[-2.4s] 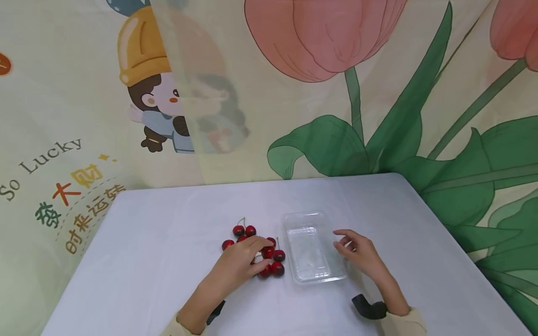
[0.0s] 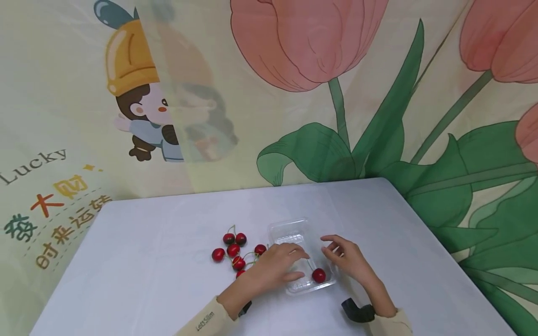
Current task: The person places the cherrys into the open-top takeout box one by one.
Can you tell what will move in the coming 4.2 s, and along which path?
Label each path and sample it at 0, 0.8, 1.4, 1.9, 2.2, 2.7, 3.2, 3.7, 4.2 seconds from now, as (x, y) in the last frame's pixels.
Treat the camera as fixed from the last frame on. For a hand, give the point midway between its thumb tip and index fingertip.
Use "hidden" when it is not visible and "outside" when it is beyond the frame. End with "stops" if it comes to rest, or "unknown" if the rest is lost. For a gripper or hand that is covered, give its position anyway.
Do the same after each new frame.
pair of red cherries: (226, 253) (226, 253) (226, 253) (225, 254) (226, 254) (227, 255) (226, 254) (240, 249) (277, 247)
left hand: (305, 268) (227, 249) (218, 258) (218, 259) (218, 258) (221, 261) (221, 260) (233, 255) (270, 252)

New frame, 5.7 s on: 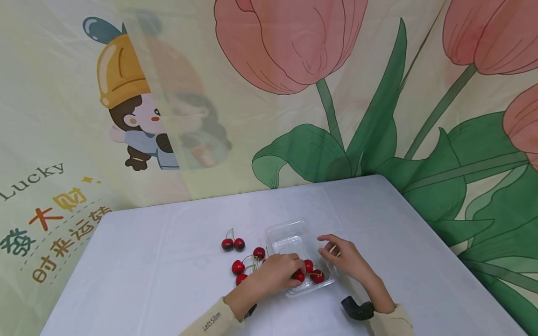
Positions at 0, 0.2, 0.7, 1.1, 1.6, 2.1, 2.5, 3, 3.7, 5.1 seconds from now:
pair of red cherries: (243, 270) (243, 270) (243, 270) (243, 270) (246, 273) (245, 274) (241, 272) (237, 269) (242, 265) (292, 262)
left hand: (301, 281) (301, 281) (278, 264) (244, 260) (235, 272) (234, 271) (229, 269) (227, 268) (231, 267) (285, 260)

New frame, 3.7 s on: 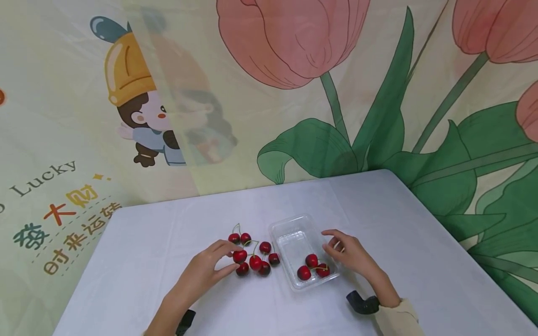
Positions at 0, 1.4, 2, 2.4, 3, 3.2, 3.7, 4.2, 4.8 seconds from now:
pair of red cherries: (247, 259) (297, 257) stops
left hand: (237, 261) (291, 255) (294, 255) (295, 257) (296, 258) (296, 257) (290, 247) (255, 257) (242, 274)

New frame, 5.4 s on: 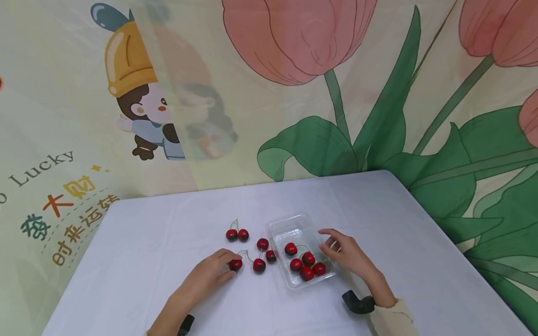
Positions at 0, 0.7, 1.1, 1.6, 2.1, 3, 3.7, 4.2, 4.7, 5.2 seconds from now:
pair of red cherries: (247, 265) (252, 250) (262, 243) (289, 247) (302, 249) (297, 252) (294, 255) stops
left hand: (236, 268) (243, 252) (254, 246) (284, 249) (297, 247) (297, 248) (298, 249) (285, 243) (252, 234) (233, 238)

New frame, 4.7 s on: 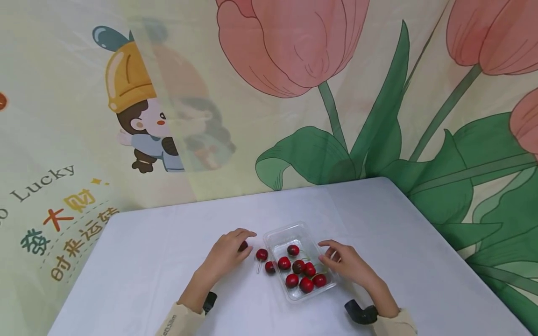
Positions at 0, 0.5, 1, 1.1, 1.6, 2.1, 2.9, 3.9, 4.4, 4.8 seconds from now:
pair of red cherries: (240, 245) (237, 246) (238, 244) (239, 243) (241, 235) (255, 234) (278, 245) (284, 249) (287, 251) (287, 252)
left hand: (251, 243) (232, 247) (233, 245) (233, 243) (235, 236) (250, 237) (273, 245) (282, 249) stops

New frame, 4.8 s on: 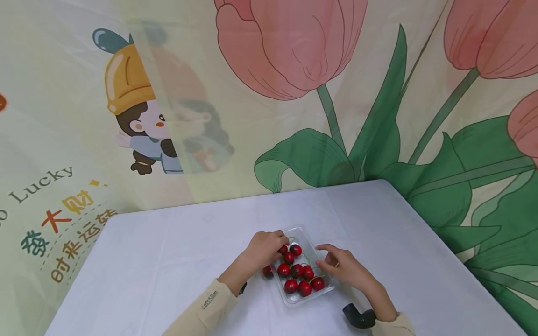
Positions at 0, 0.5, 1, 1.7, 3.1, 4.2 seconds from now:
single red cherry: (260, 257) (260, 257) (260, 257) (259, 257) (278, 254) (283, 255)
left hand: (283, 252) (264, 238) (259, 259) (260, 260) (284, 253) (286, 258)

